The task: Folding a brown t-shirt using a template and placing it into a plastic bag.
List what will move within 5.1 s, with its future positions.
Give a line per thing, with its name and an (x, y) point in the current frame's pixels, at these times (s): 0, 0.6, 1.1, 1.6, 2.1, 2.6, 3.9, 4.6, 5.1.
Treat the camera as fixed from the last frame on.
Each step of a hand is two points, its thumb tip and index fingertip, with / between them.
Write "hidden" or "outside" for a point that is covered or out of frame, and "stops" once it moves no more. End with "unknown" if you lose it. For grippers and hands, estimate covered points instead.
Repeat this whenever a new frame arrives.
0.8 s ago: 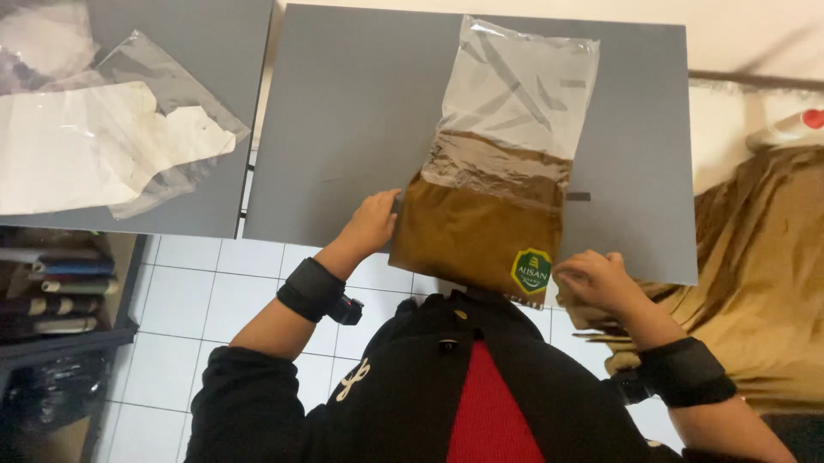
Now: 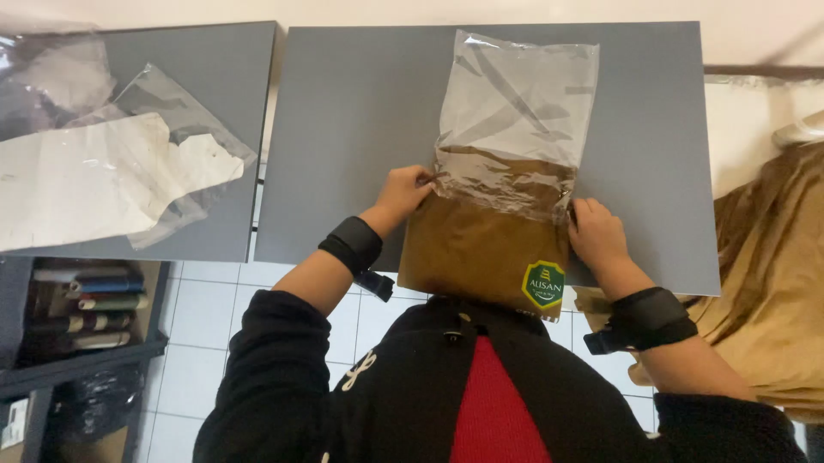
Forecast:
folded brown t-shirt with green logo: (491, 231) (497, 225) (504, 224) (515, 226) (518, 211) (523, 174) (522, 137) (479, 164) (485, 165)
clear plastic bag: (512, 126) (509, 140) (518, 165) (527, 163) (516, 151) (507, 145) (513, 167) (467, 171) (484, 168)
left hand: (431, 184)/(430, 172) (418, 207)/(421, 206) (418, 232)/(416, 232) (437, 226)/(435, 200) (450, 208)/(443, 198) (433, 186)/(434, 141) (447, 131)/(409, 76) (435, 111)/(394, 84) (395, 100)/(375, 72)
right hand: (569, 217)/(576, 209) (576, 229)/(580, 229) (575, 270)/(577, 270) (556, 292)/(574, 262) (569, 249)/(594, 209) (595, 173)/(591, 163) (625, 117)/(618, 98) (556, 173)/(545, 162) (586, 146)/(581, 137)

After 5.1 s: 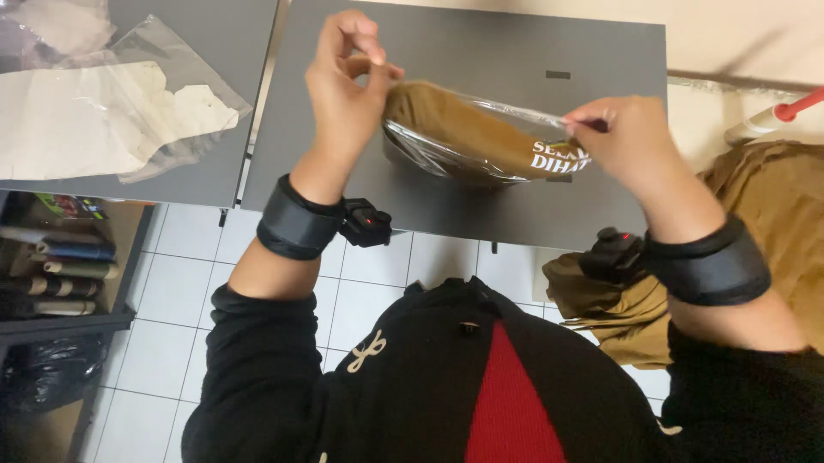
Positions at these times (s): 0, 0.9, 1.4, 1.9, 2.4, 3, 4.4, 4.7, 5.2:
folded brown t-shirt with green logo: (476, 136) (502, 176) (479, 173) (460, 149) (468, 134) (469, 112) (491, 163) (495, 161) (493, 156)
clear plastic bag: (474, 144) (494, 171) (474, 164) (460, 142) (471, 131) (474, 114) (497, 169) (503, 167) (499, 162)
left hand: (395, 59)/(379, 25) (432, 253)/(443, 197) (444, 244)/(414, 231) (425, 211)/(397, 183) (378, 106)/(373, 106) (431, 186)/(424, 189) (456, 227)/(467, 197) (466, 233)/(471, 187) (414, 168)/(407, 144)
right hand: (571, 128)/(568, 120) (595, 137)/(592, 142) (571, 205)/(568, 189) (541, 181)/(540, 166) (576, 98)/(587, 60) (585, 123)/(592, 105) (516, 252)/(506, 236) (522, 233)/(515, 224) (504, 227)/(503, 223)

